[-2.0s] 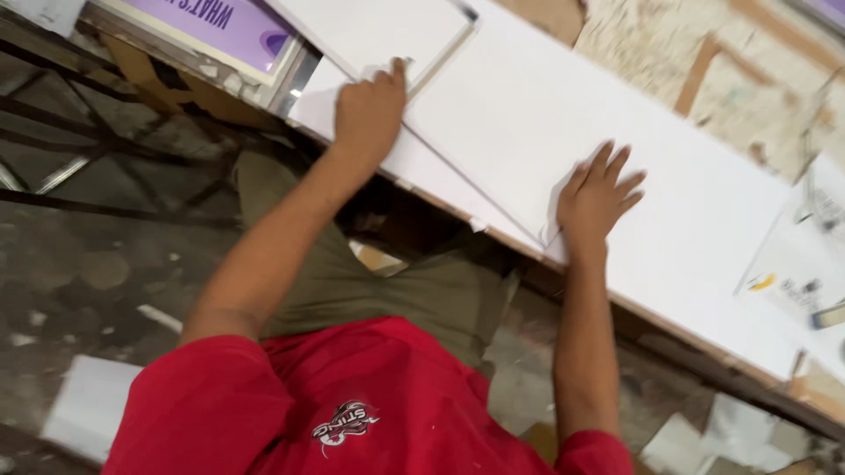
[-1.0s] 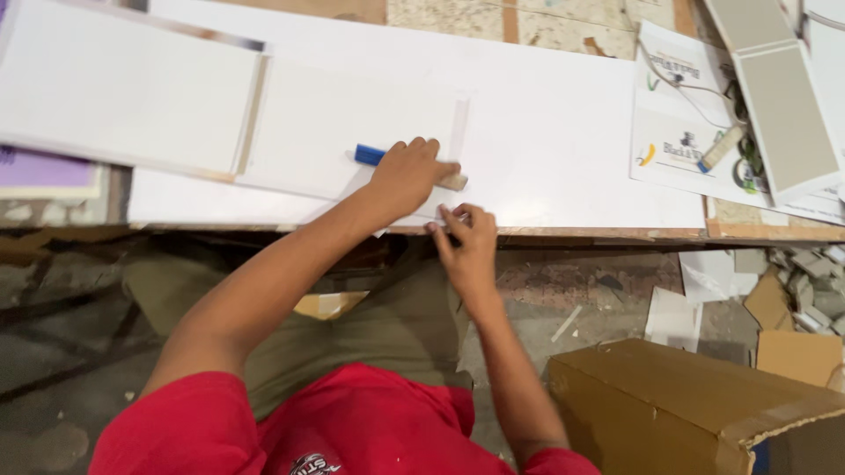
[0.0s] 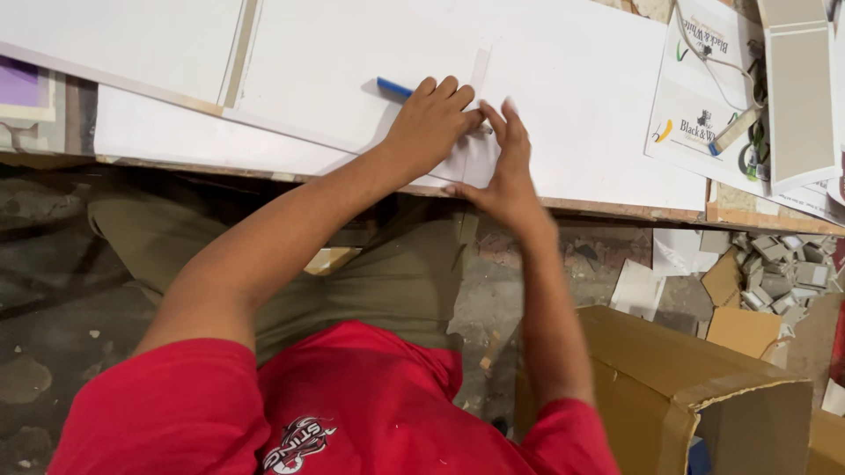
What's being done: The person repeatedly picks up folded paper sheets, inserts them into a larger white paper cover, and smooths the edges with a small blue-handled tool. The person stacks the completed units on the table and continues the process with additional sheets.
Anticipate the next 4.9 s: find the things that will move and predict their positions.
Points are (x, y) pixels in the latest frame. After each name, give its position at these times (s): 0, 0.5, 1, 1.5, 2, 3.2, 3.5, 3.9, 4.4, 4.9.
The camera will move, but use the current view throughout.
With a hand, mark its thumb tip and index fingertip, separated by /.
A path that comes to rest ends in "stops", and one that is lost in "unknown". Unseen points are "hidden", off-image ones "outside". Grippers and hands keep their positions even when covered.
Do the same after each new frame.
white-lined folding cover: (242, 53) (224, 46) (349, 70) outside outside (334, 144) (271, 176) outside outside outside
blue-handled taped smoothing tool: (433, 107) (412, 138) (349, 134) (387, 172) (181, 17) hidden hidden (204, 118) stops
left hand: (457, 125)/(473, 117) (439, 180)/(450, 174) (364, 181)/(388, 174) (382, 182)/(400, 146) (200, 35)/(158, 10) (248, 177)/(203, 108) (97, 392)/(158, 325) outside outside unknown
right hand: (443, 197)/(509, 100) (455, 213)/(455, 104) (451, 208)/(445, 109) (447, 204)/(441, 114) (427, 125)/(468, 60) (416, 102)/(401, 72) (358, 126)/(344, 90) outside (142, 59)/outside (314, 18)/outside

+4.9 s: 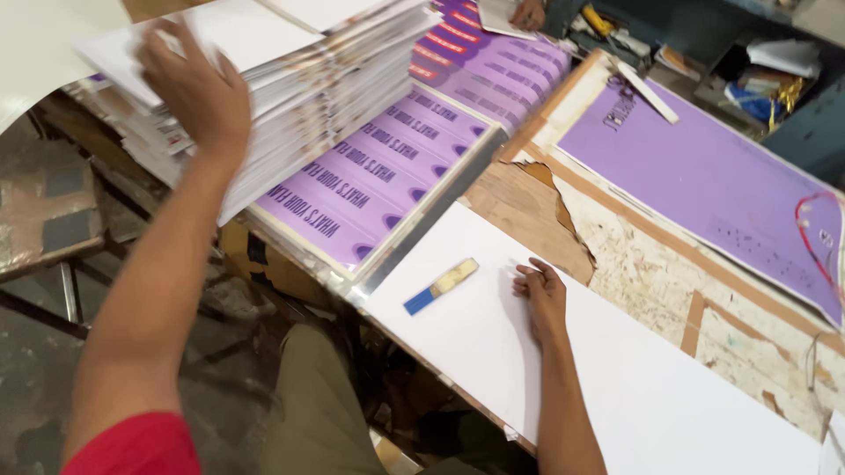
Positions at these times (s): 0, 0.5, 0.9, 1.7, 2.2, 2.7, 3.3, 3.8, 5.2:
white-lined folding cover: (275, 18) outside stops
left hand: (219, 69)/(182, 34) (490, 245)/(489, 223) (502, 217)/(502, 204) (502, 215)/(501, 204) (502, 216)/(502, 203) (506, 216)/(505, 205) (507, 217)/(506, 206) (507, 217)/(506, 206) (514, 209)/(505, 202)
right hand: (528, 268)/(531, 257) (566, 239)/(549, 230) (567, 238)/(547, 228) (559, 237)/(542, 230) (558, 237)/(542, 231) (556, 242)/(543, 234) (557, 241)/(544, 234) (561, 240)/(543, 235) (617, 248)/(573, 232)

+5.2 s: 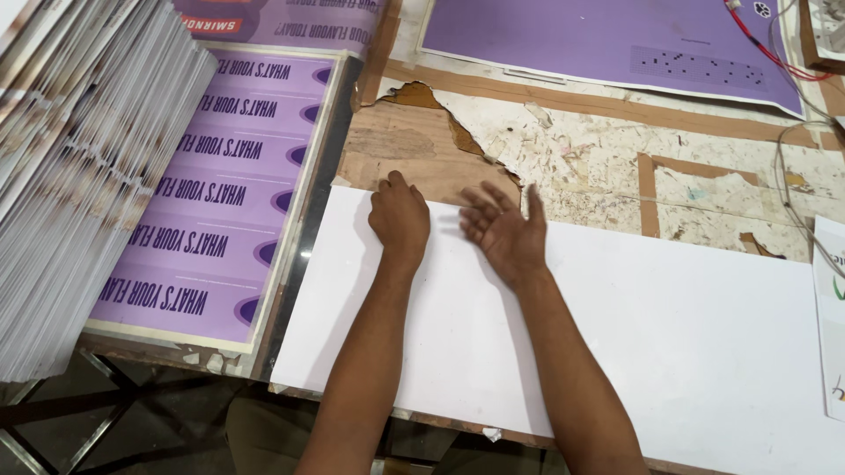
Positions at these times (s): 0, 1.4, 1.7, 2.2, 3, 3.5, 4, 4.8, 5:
Walcast folding cover with gray inner panels: hidden (435, 168) (458, 146) (525, 303) (458, 377) (481, 462) (505, 470) (510, 466) (512, 462)
left hand: (412, 189)/(399, 185) (402, 163)/(406, 133) (427, 207)/(416, 156) (423, 307)/(400, 261) (407, 264)/(414, 237) (435, 334)/(423, 300) (450, 271)/(431, 260) (450, 268)/(436, 251) (451, 266)/(436, 243)
right hand: (535, 187)/(485, 184) (445, 253)/(484, 167) (445, 275)/(503, 169) (542, 343)/(585, 324) outside outside (545, 278)/(555, 256) (548, 276)/(560, 255) (549, 272)/(562, 246)

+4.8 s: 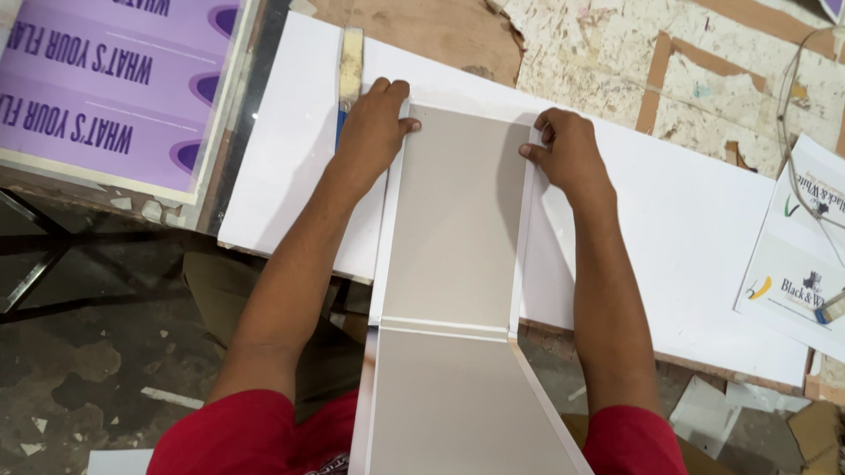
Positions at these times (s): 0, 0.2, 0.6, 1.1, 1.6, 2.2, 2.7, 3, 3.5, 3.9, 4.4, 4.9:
Walcast folding cover with gray inner panels: (444, 329) (446, 325) (445, 321) (453, 326) (457, 327) (459, 330) (456, 332) (463, 330) (463, 334) (458, 334) stops
left hand: (417, 123)/(404, 99) (420, 120)/(405, 88) (414, 114)/(403, 87) (419, 115)/(400, 103) (420, 116)/(401, 109) (424, 116)/(404, 108) (425, 117)/(393, 84) (418, 113)/(389, 73) (410, 130)/(412, 115) (382, 127)/(404, 120) (371, 133)/(397, 123) (360, 128)/(397, 123)
right hand: (522, 153)/(540, 132) (524, 149)/(546, 121) (523, 144)/(540, 120) (523, 147)/(541, 124) (520, 144)/(534, 114) (525, 147)/(542, 125) (511, 154)/(561, 96) (515, 140)/(527, 93) (511, 151)/(512, 119) (507, 147)/(499, 125) (452, 153)/(449, 112) (459, 163)/(503, 120)

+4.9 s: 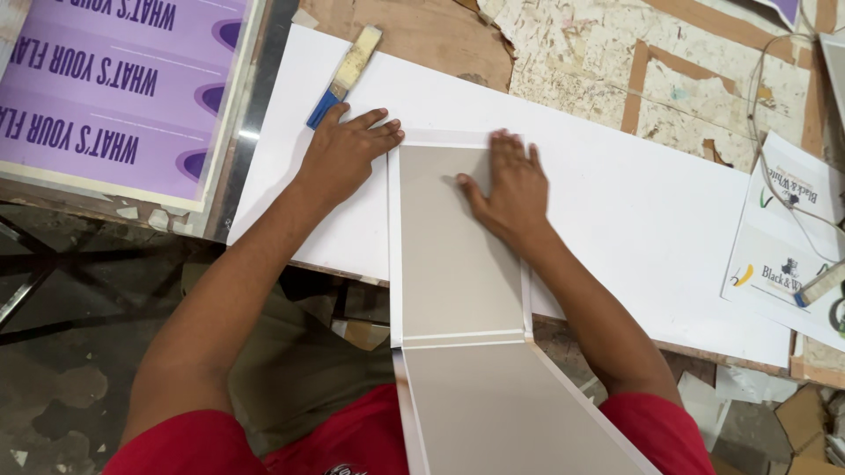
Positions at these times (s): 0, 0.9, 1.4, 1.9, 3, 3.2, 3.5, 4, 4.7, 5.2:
blue-handled taped smoothing tool: (343, 78) (371, 91) (413, 88) (422, 149) (540, 179) (549, 184) (558, 197) (448, 156) (344, 155) (255, 101)
Walcast folding cover with gray inner panels: (462, 339) (466, 343) (466, 343) (456, 345) (449, 334) (455, 335) (456, 329) (455, 332) (436, 361) (489, 199)
left hand: (360, 142)/(397, 136) (382, 88)/(354, 51) (433, 78)/(419, 54) (419, 151)/(414, 95) (535, 175)/(547, 134) (549, 181)/(561, 136) (559, 181)/(572, 148) (434, 129)/(430, 90) (339, 119)/(323, 84) (264, 92)/(263, 67)
right hand: (459, 173)/(499, 131) (494, 178)/(529, 143) (498, 178)/(529, 143) (518, 176)/(521, 145) (556, 193)/(566, 184) (536, 217)/(555, 201) (537, 215)/(554, 206) (535, 211)/(542, 204) (468, 170)/(493, 148) (705, 138)/(695, 155)

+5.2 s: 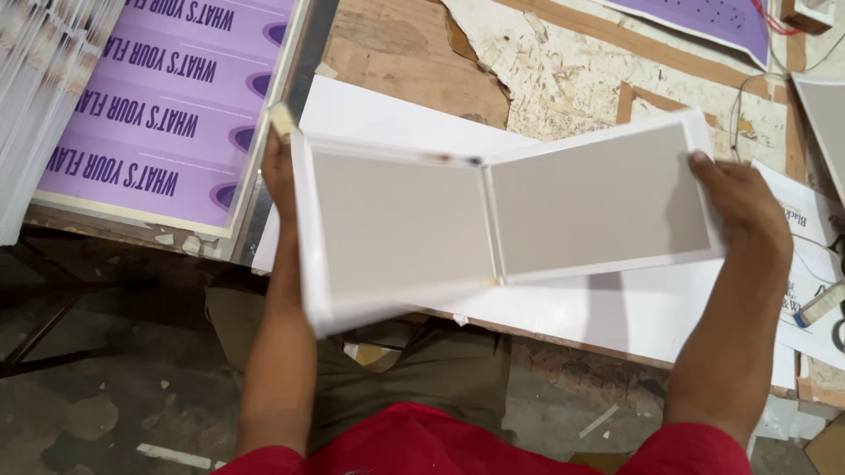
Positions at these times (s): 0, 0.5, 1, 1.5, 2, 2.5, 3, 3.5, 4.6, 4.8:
blue-handled taped smoothing tool: (283, 139) (182, 217) (243, 200) (437, 263) (306, 146) (508, 206) (321, 164) (345, 204) (337, 138) (330, 153)
Walcast folding cover with gray inner panels: (492, 222) (478, 216) (460, 207) (469, 196) (462, 233) (479, 231) (563, 261) (553, 245) (551, 258) (516, 241)
left hand: (287, 132)/(286, 111) (200, 211)/(155, 179) (257, 216)/(251, 175) (432, 270)/(436, 228) (318, 147)/(300, 108) (520, 196)/(517, 187) (352, 176)/(386, 162) (367, 208)/(392, 197) (358, 139)/(387, 118) (344, 145)/(369, 112)
right hand: (691, 158)/(685, 175) (653, 227)/(650, 244) (599, 251)/(626, 237) (603, 251)/(627, 241) (599, 262)/(621, 246) (610, 266)/(632, 251) (552, 241)/(562, 214) (428, 217)/(442, 177) (427, 220)/(441, 180) (381, 210)/(401, 164)

